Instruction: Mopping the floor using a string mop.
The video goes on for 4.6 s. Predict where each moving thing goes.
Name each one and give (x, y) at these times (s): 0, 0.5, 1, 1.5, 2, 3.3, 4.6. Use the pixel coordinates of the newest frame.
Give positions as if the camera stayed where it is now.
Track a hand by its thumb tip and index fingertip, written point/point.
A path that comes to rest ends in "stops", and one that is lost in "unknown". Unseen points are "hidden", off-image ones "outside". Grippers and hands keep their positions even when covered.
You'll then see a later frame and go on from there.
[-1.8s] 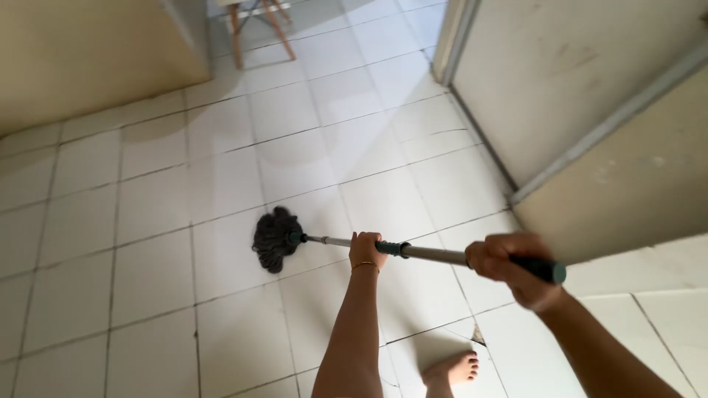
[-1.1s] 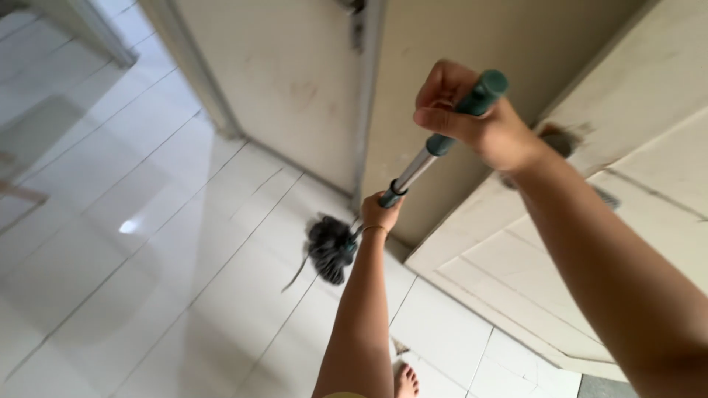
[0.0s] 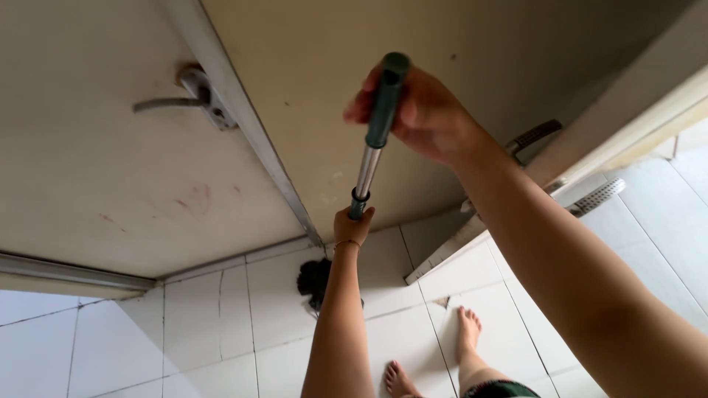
string mop with green and metal handle: (358, 203) (473, 202) (524, 189) (524, 182) (489, 168) (508, 182) (338, 229)
left hand: (373, 209)/(364, 224) (472, 204)/(463, 202) (495, 215)/(491, 199) (529, 185)/(528, 181) (490, 178)/(485, 176) (511, 188)/(504, 188) (356, 222)/(352, 226)
right hand: (397, 119)/(371, 81) (490, 148)/(511, 184) (505, 180)/(505, 184) (507, 162)/(526, 169) (577, 141)/(571, 143) (543, 162)/(562, 175) (341, 185)/(376, 175)

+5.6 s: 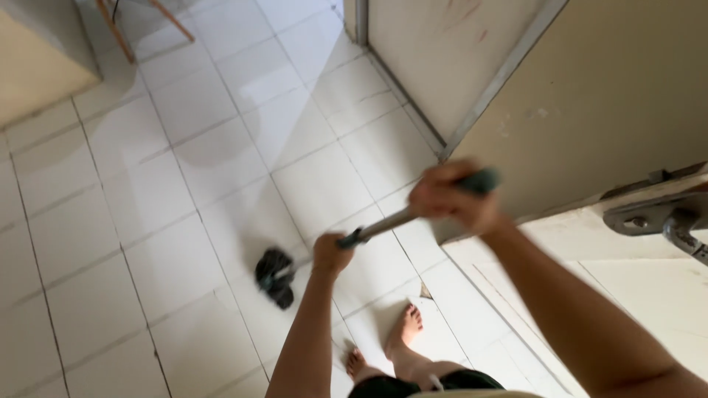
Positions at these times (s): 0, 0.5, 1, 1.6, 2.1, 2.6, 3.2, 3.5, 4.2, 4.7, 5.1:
string mop with green and metal handle: (350, 240) (495, 249) (318, 266) outside (337, 292) (561, 263) (352, 360) (264, 380) outside outside outside
left hand: (352, 243)/(349, 248) (518, 237)/(508, 240) (316, 275)/(316, 274) (167, 353)/(163, 362) (344, 267)/(344, 269) (556, 241)/(545, 241) (367, 313)/(366, 319) (282, 330)/(286, 330) (351, 344)/(351, 350) (380, 348)/(380, 353) (382, 351)/(384, 353)
right hand: (431, 198)/(450, 200) (586, 293)/(631, 300) unknown

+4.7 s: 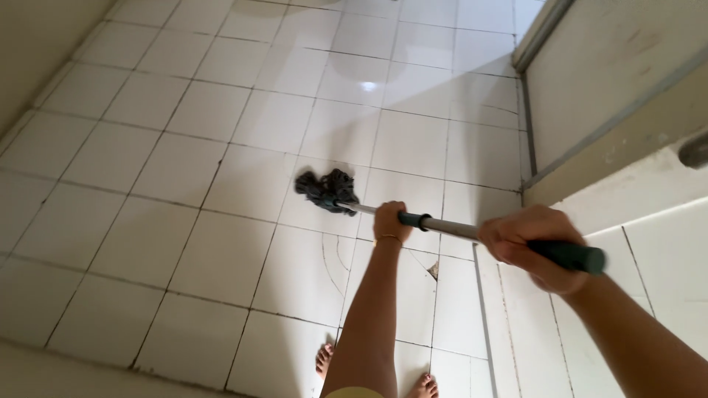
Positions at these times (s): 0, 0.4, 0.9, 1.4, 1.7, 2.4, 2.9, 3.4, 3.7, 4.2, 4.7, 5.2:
string mop with green and metal handle: (413, 220) (415, 227) (311, 231) (259, 291) (344, 241) (398, 215) (311, 230) (298, 240) (315, 235) (428, 238) (382, 317) (275, 391)
left hand: (408, 216)/(406, 218) (409, 219)/(409, 220) (319, 230)/(319, 232) (267, 293)/(268, 293) (340, 238)/(343, 239) (395, 210)/(395, 211) (322, 215)/(318, 220) (312, 223)/(305, 230) (323, 223)/(318, 228) (427, 222)/(420, 226) (391, 283)/(389, 286) (282, 347)/(285, 354)
right hand: (505, 252)/(540, 263) (504, 279)/(536, 286) (384, 217)/(413, 222) (317, 266)/(338, 275) (442, 228)/(460, 244) (513, 247)/(531, 258) (355, 272)/(385, 277) (341, 301)/(366, 301) (366, 288)/(389, 293) (515, 317)/(553, 343) outside outside

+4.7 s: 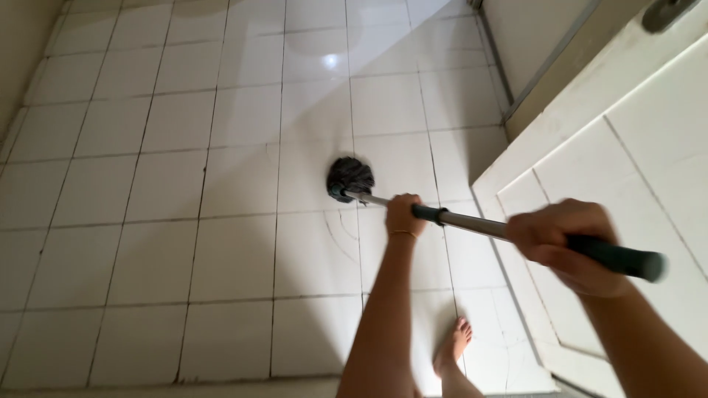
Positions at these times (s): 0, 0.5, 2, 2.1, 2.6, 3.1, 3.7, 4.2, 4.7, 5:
string mop with green and metal handle: (427, 213) (348, 301) (514, 389) (463, 390) outside outside outside outside outside outside
left hand: (422, 209)/(421, 211) (336, 289)/(341, 295) (479, 333)/(485, 333) (440, 337)/(443, 338) (412, 378)/(416, 384) outside outside/(641, 397) outside outside outside
right hand: (544, 253)/(579, 255) (445, 333)/(464, 337) outside outside outside outside outside outside outside outside

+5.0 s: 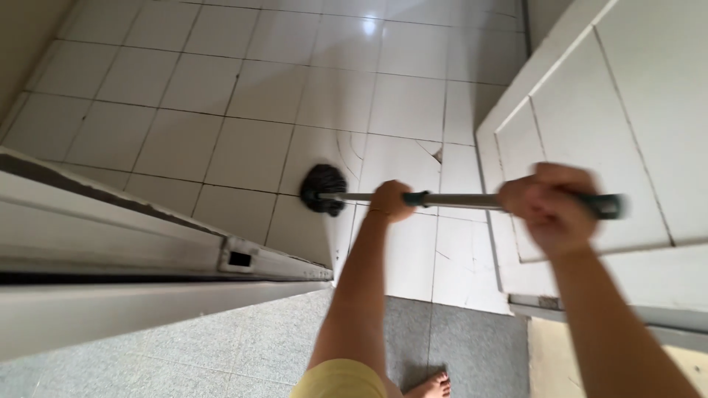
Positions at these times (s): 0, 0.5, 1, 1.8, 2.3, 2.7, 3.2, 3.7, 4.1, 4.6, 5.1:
string mop with green and metal handle: (415, 199) (406, 203) (634, 257) (548, 216) (531, 210) (541, 214) (543, 221) (536, 226) (551, 228) (563, 252) (409, 164)
left hand: (412, 204)/(409, 205) (393, 203)/(396, 204) (592, 249)/(595, 251) (547, 204)/(528, 214) (537, 199)/(517, 208) (543, 199)/(520, 208) (539, 206)/(520, 214) (537, 212)/(517, 219) (544, 216)/(532, 219) (557, 240)/(539, 247) (417, 178)/(416, 168)
right hand: (544, 194)/(544, 202) (510, 209)/(528, 228) outside (667, 288)/(694, 306) (602, 278)/(639, 288) (633, 293)/(677, 297) (625, 306)/(674, 310) (614, 318)/(664, 323) (634, 321)/(682, 327) outside (461, 202)/(482, 212)

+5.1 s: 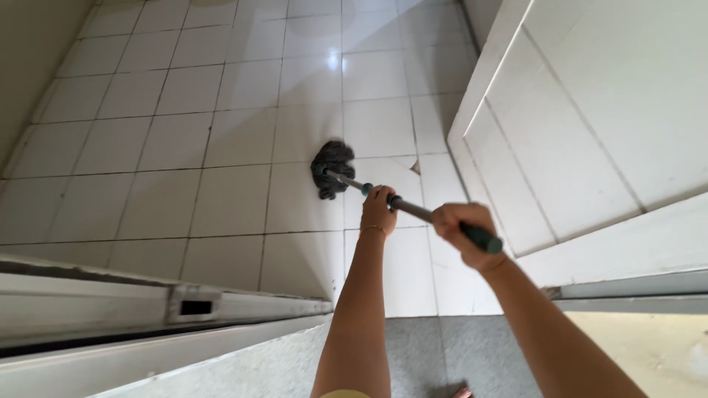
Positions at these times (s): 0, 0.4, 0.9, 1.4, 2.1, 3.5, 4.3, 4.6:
string mop with green and metal handle: (385, 198) (355, 224) (397, 263) (621, 339) (403, 331) outside outside outside
left hand: (396, 207)/(393, 197) (371, 227)/(362, 222) (399, 251)/(398, 250) (609, 327)/(608, 320) (413, 312)/(399, 312) (491, 351)/(476, 364) (461, 372)/(442, 392) (453, 359)/(432, 369)
right hand: (442, 229)/(464, 236) (423, 199)/(453, 202) (523, 262)/(553, 276) outside outside outside outside outside

